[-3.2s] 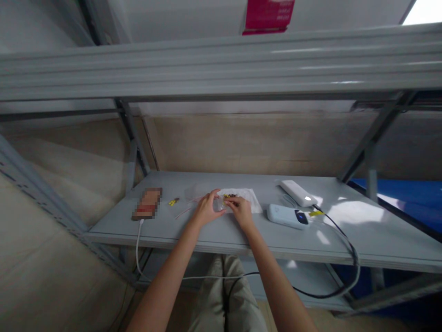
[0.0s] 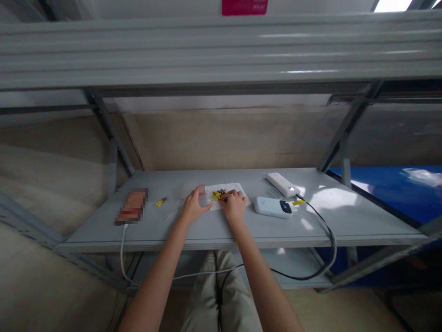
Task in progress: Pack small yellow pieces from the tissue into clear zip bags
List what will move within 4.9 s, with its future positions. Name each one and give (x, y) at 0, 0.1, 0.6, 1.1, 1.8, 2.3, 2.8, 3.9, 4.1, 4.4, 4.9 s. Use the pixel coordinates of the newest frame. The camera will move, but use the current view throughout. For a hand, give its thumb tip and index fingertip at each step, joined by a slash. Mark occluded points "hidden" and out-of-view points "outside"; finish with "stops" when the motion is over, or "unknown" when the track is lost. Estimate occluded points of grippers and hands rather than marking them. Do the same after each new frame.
clear zip bag: (202, 199) (202, 200) (203, 200) (207, 208) (208, 207) (211, 205) (208, 212) (209, 211) (211, 213) (209, 213) (168, 205)
left hand: (211, 205)/(205, 186) (211, 205)/(205, 186) (211, 205)/(206, 186) (205, 195)/(205, 197) (204, 195)/(204, 197) (210, 201)/(207, 194) (208, 198)/(206, 200) (206, 198)/(206, 201) (207, 200)/(207, 204) (207, 199)/(206, 203) (171, 200)/(175, 200)
right hand: (222, 199)/(222, 198) (221, 199)/(222, 198) (212, 197)/(209, 199) (214, 197)/(212, 192) (215, 197)/(218, 193) (219, 194)/(217, 196) (213, 199)/(211, 201) (215, 197)/(213, 201) (214, 198)/(212, 201) (214, 197)/(214, 201) (220, 190)/(215, 198)

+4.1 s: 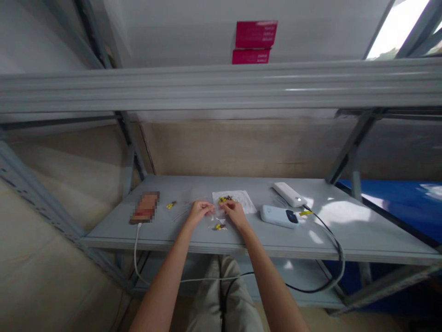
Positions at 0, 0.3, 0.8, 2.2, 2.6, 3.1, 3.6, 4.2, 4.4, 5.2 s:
clear zip bag: (218, 218) (217, 218) (179, 208) stops
left hand: (216, 206)/(214, 209) (215, 204)/(214, 208) (181, 204)/(185, 203) (219, 205)/(223, 205) (217, 205)/(219, 209) (218, 209)/(222, 199) (225, 211)/(221, 193) (225, 217)/(221, 198) (225, 218)/(221, 199) (223, 215)/(224, 199)
right hand: (221, 204)/(219, 207) (222, 203)/(221, 207) (227, 197)/(222, 204) (221, 202)/(219, 202) (223, 203)/(220, 204) (224, 202)/(221, 202) (234, 198)/(230, 199) (232, 205)/(231, 205) (231, 203)/(230, 203) (221, 206)/(218, 206)

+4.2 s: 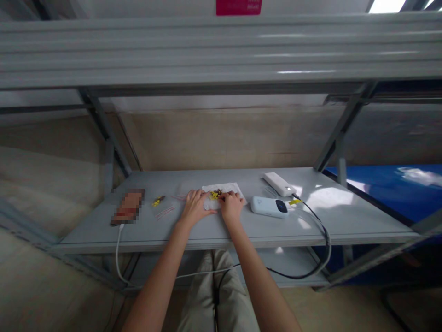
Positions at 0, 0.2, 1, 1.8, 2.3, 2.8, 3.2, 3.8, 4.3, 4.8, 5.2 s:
right hand: (221, 199)/(221, 198) (221, 197)/(220, 197) (211, 200)/(208, 200) (223, 201)/(224, 200) (218, 195)/(215, 195) (228, 199)/(229, 199) (228, 196)/(228, 197) stops

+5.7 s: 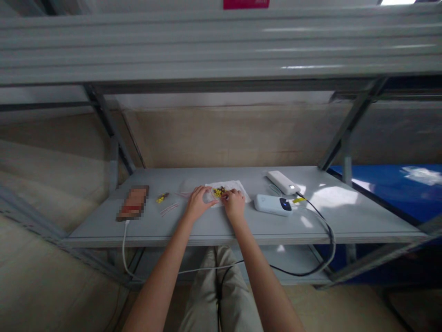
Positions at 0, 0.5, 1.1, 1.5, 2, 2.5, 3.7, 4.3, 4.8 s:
clear zip bag: (208, 196) (207, 197) (208, 196) (209, 204) (214, 205) (213, 204) (212, 211) stops
left hand: (217, 202)/(213, 189) (216, 202)/(212, 189) (214, 199)/(210, 184) (206, 190)/(205, 193) (212, 198)/(210, 194) (212, 196)/(210, 198) (212, 197)/(210, 199) (212, 199)/(208, 201) (209, 195)/(207, 197)
right hand: (224, 197)/(223, 196) (222, 193)/(221, 194) (216, 194)/(214, 194) (217, 195)/(214, 194) (220, 194)/(219, 190) (221, 193)/(221, 189) (215, 197)/(214, 197) stops

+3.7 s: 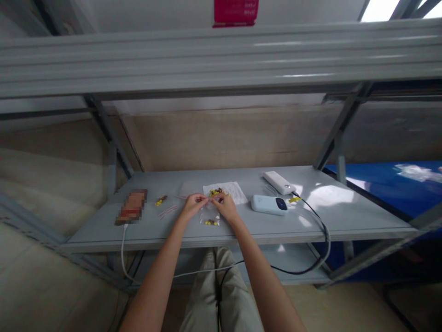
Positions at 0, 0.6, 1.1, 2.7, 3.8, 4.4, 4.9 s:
clear zip bag: (210, 212) (212, 212) (211, 211) (163, 207) stops
clear zip bag: hidden hidden hidden (186, 194) (210, 199) (213, 197) (213, 194)
left hand: (210, 199)/(208, 201) (209, 201)/(206, 203) (207, 197)/(205, 199) (182, 197)/(187, 199) (210, 189)/(211, 190) (209, 192)/(211, 194) (215, 197)/(216, 184)
right hand: (212, 199)/(211, 199) (212, 198)/(211, 200) (214, 196)/(212, 197) (220, 192)/(216, 200) (212, 191)/(208, 186) (219, 189)/(216, 188) (220, 188)/(216, 188)

